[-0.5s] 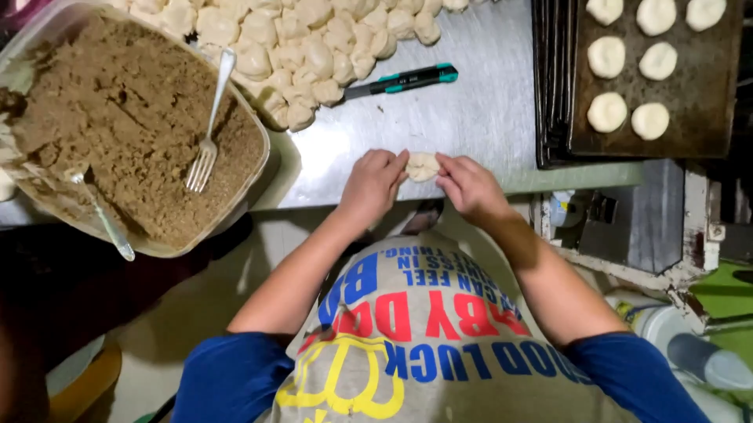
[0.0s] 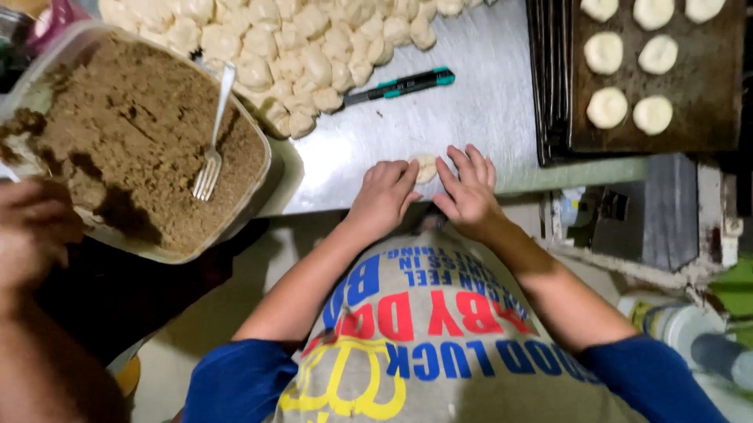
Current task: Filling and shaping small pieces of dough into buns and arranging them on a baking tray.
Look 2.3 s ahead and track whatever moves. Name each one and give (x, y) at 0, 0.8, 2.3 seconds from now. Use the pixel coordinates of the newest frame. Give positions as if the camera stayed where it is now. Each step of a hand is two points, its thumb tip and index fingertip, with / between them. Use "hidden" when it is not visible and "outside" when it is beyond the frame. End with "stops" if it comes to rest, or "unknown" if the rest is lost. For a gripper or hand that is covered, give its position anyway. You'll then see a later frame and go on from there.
left hand: (419, 194)/(417, 166) (403, 171)/(400, 156) outside
right hand: (435, 197)/(438, 162) (411, 168)/(416, 160) outside

